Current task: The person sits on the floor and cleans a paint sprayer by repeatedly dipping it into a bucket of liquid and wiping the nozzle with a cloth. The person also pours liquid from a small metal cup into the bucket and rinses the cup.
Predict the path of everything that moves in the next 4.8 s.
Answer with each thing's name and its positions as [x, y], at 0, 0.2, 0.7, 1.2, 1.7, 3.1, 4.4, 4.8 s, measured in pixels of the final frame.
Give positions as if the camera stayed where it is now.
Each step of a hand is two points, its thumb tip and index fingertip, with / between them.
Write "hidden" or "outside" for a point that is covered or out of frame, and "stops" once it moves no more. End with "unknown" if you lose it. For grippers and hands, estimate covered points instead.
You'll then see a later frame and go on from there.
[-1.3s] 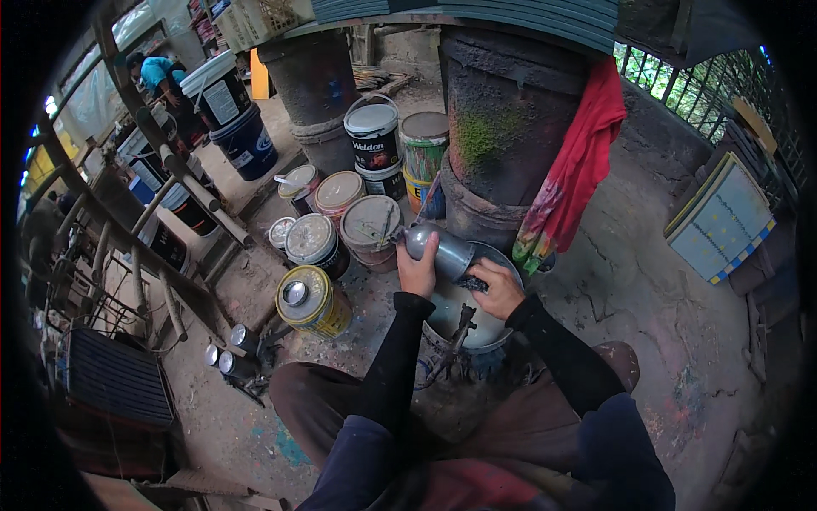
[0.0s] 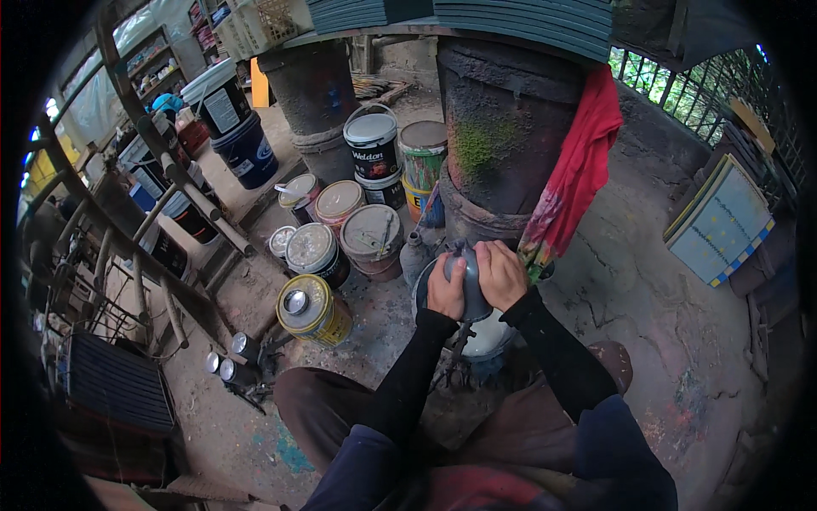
metal sprayer cup: [467, 281] [487, 292] [470, 278] [456, 275] [429, 259] [444, 258] [414, 285] [414, 273]
steel wool scrubber: hidden hidden hidden hidden [495, 264] [457, 275] [515, 272] [515, 268]
left hand: [463, 260]/[456, 253] [483, 267]/[477, 260] [458, 255]/[447, 245] [431, 251]/[436, 248] [395, 238]/[432, 236] [410, 246]/[441, 239] [426, 297]/[399, 262] [430, 291]/[400, 255]
right hand: [482, 246]/[481, 253] [491, 237]/[490, 246] [490, 249]/[480, 255] [482, 263]/[478, 259] [481, 259]/[488, 262] [463, 288]/[464, 271] [509, 283]/[509, 258] [509, 278]/[508, 253]

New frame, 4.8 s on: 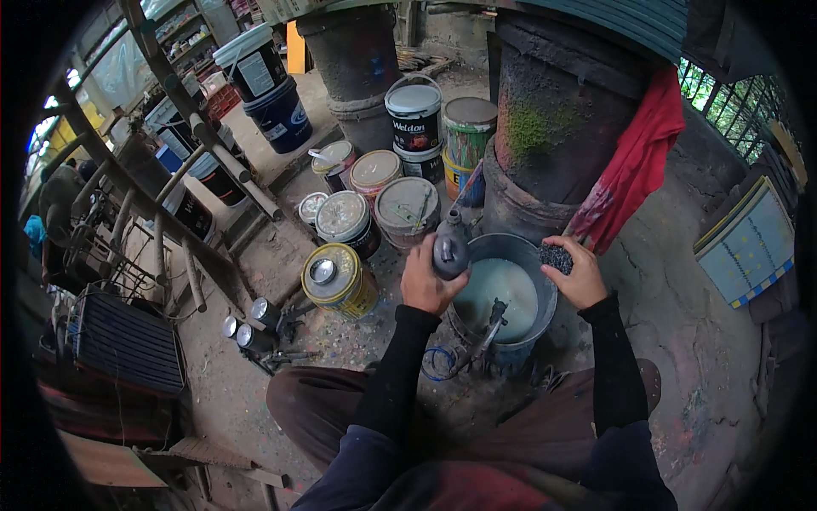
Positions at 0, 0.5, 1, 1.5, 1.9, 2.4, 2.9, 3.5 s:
metal sprayer cup: [449, 252] [446, 271] [437, 261] [390, 274] [381, 267] [456, 285] [519, 281] [506, 254]
steel wool scrubber: [555, 258] [546, 257] [520, 281] [499, 257] [408, 212] stops
left hand: [465, 272]/[437, 231] [459, 294]/[432, 254] [401, 248]/[428, 242] [355, 261]/[390, 254] [348, 263]/[378, 256] [435, 249]/[479, 254] [496, 255]/[533, 270] [479, 252]/[467, 218]
right hand: [548, 268]/[549, 241] [535, 273]/[541, 246] [519, 290]/[522, 272] [495, 270]/[497, 249] [416, 228]/[408, 206] [487, 241]/[484, 259] [582, 235]/[568, 239] [551, 274]/[519, 251]

